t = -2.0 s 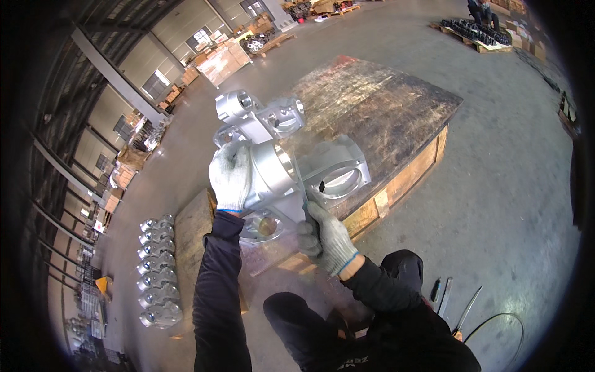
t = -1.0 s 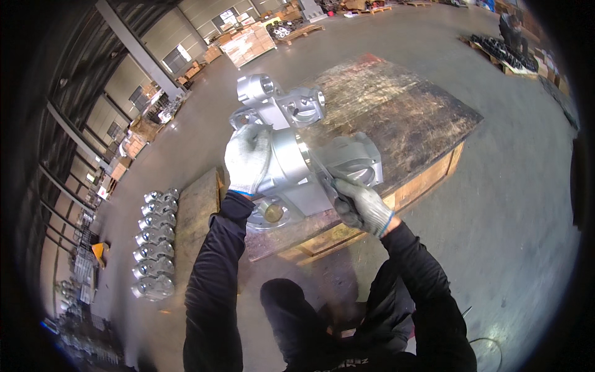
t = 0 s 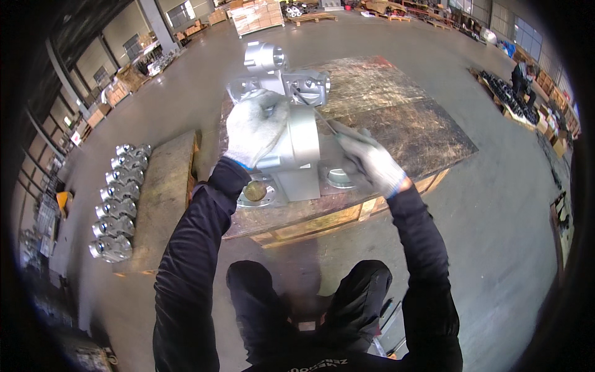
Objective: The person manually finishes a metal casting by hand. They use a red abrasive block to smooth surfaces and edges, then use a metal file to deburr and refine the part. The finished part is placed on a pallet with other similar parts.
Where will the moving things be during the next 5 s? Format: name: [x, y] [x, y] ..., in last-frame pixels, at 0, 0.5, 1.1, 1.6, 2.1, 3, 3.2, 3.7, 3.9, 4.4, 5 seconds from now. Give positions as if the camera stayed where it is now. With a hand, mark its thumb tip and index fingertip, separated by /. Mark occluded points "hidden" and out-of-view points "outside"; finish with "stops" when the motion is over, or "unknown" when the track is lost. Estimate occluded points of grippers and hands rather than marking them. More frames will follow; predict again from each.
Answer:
flat metal file: [330, 128] [333, 123] [327, 121] [318, 120] [313, 120] [314, 121] [318, 146] [321, 129] [318, 148] [317, 154] [324, 145]
right hand: [345, 138]/[333, 125] [348, 136]/[338, 122] [350, 148]/[337, 124] [349, 159]/[337, 132] [335, 166]/[332, 133] [311, 180]/[322, 150] [311, 184]/[325, 155] [304, 186]/[317, 161] [308, 185]/[323, 158] [299, 199]/[313, 175] [308, 184]/[316, 165]

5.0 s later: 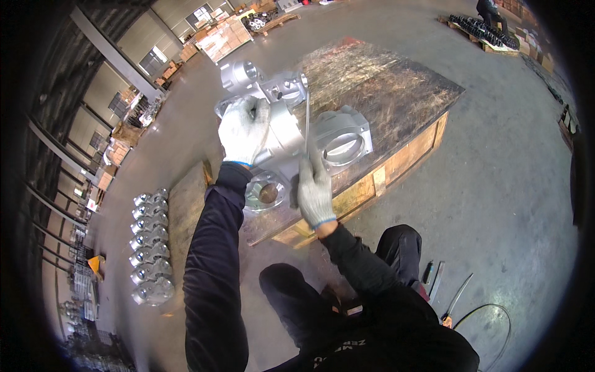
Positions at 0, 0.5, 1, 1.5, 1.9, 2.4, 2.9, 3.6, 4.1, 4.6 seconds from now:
silver metal casting: [290, 154] [288, 154] [298, 161] [291, 155] [288, 155] [283, 162] [279, 162] [277, 166] [271, 169] [271, 175]
flat metal file: [308, 130] [307, 143] [314, 172] [313, 163] [312, 159] [302, 172] [289, 127] [279, 120] [276, 126] [280, 130]
left hand: [263, 102]/[258, 107] [265, 104]/[257, 101] [306, 113]/[290, 107] [291, 99]/[284, 87] [268, 109]/[259, 106] [249, 126]/[246, 118] [251, 126]/[248, 119] [248, 122]/[240, 107] [234, 117]/[219, 105] [247, 118]/[230, 101]
right hand: [304, 168]/[308, 151] [304, 161]/[302, 151] [316, 184]/[315, 170] [323, 183]/[316, 171] [317, 168]/[313, 167] [308, 179]/[300, 170] [304, 160]/[301, 149] [308, 149]/[295, 126] [310, 159]/[293, 135] [302, 183]/[296, 154]

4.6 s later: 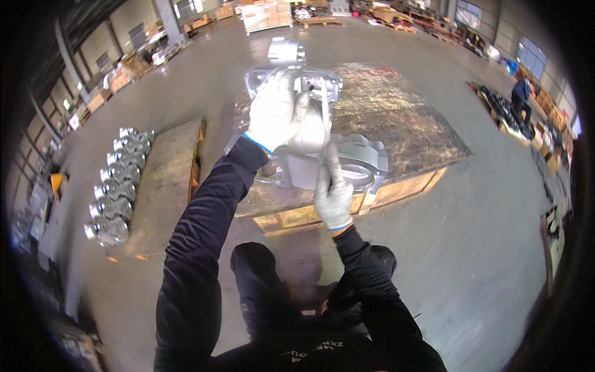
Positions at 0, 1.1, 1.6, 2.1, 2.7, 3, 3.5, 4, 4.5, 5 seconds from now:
silver metal casting: [303, 155] [304, 151] [292, 162] [290, 187] [290, 190] [295, 186] [291, 186] [291, 187] [293, 188] [287, 189]
flat metal file: [326, 119] [343, 140] [306, 137] [271, 198] [278, 208] [277, 225] [283, 196] [279, 199] [291, 207] [259, 226]
left hand: [305, 94]/[298, 71] [280, 90]/[265, 89] [271, 183]/[271, 169] [277, 254]/[280, 238] [278, 261]/[285, 250] [288, 260]/[290, 254] [281, 261]/[287, 250] [283, 259]/[285, 246] [282, 257]/[284, 246] [278, 255]/[285, 244]
right hand: [324, 175]/[333, 146] [339, 167]/[343, 153] [326, 152]/[318, 134] [294, 188]/[289, 182] [294, 197]/[292, 197] [306, 216]/[296, 218] [328, 184]/[314, 182] [322, 204]/[302, 194] [319, 210]/[311, 202] [290, 219]/[280, 216]

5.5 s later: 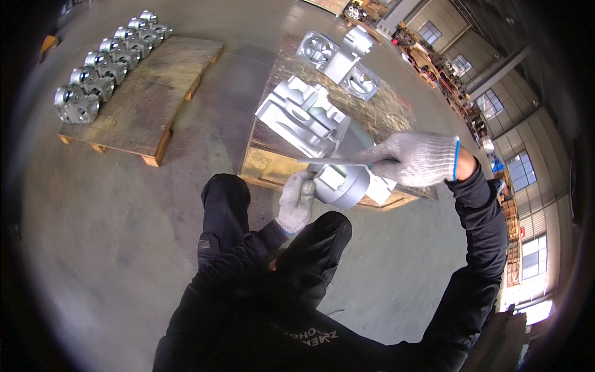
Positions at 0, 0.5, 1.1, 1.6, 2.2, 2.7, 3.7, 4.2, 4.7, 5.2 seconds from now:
silver metal casting: [327, 140] [328, 138] [329, 136] [341, 134] [350, 129] [348, 127] [333, 131] [340, 133] stops
flat metal file: [337, 162] [310, 155] [350, 149] [338, 116] [364, 80] [370, 82] [368, 78] [383, 100] [376, 110] [383, 131]
left hand: [310, 184]/[310, 175] [311, 179]/[311, 170] [315, 170]/[317, 163] [336, 138]/[333, 140] [359, 99]/[354, 102] [360, 93]/[356, 93] [280, 98]/[270, 79] [274, 122]/[272, 92] [273, 139]/[269, 106] [274, 139]/[273, 104]
right hand: [372, 169]/[351, 159] [364, 165]/[350, 157] [377, 160]/[356, 143] [374, 129]/[358, 117] [392, 99]/[385, 94] [390, 94]/[386, 91] [394, 90]/[387, 85] [404, 110]/[390, 98] [408, 130]/[390, 114] [410, 154]/[394, 136]

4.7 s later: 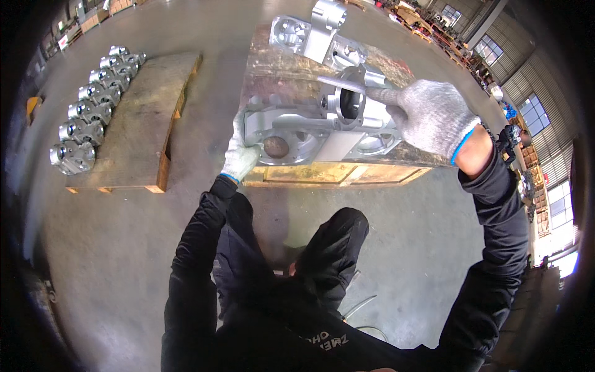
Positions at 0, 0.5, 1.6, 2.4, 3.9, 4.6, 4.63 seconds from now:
flat metal file: [355, 88] [371, 112] [387, 121] [378, 121] [354, 135] [342, 136] [342, 136]
left hand: [257, 144]/[244, 111] [259, 144]/[247, 108] [280, 158]/[258, 124] [266, 147]/[250, 112] [266, 147]/[252, 110] [265, 148]/[249, 115] [265, 148]/[248, 115]
right hand: [402, 105]/[374, 89] [411, 135]/[387, 116] [421, 153]/[407, 133] [410, 155]/[390, 130] [376, 159]/[363, 145] [342, 168]/[346, 152] [342, 170]/[345, 153]

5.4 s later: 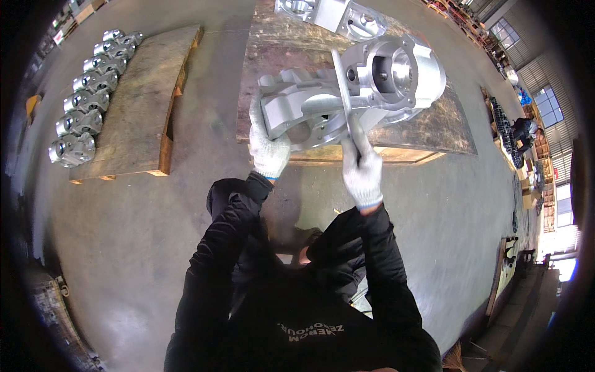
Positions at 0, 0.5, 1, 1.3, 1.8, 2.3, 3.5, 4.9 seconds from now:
silver metal casting: [353, 98] [347, 95] [347, 95] [348, 94] [350, 95] [351, 99] [342, 98] [335, 93]
flat metal file: [345, 96] [323, 107] [296, 113] [297, 113] [257, 104] [319, 119] [399, 130] [374, 98]
left hand: [281, 130]/[256, 92] [287, 128]/[262, 91] [299, 125]/[255, 90] [301, 127]/[257, 92] [294, 121]/[267, 99] [287, 154]/[252, 136] [380, 98]/[382, 107] [359, 115]/[355, 110]
right hand: [347, 151]/[355, 126] [325, 158]/[329, 130] [306, 157]/[306, 128] [307, 155]/[307, 127] [290, 155]/[283, 130] [339, 172]/[337, 145] [414, 143]/[410, 131] [397, 106]/[388, 100]

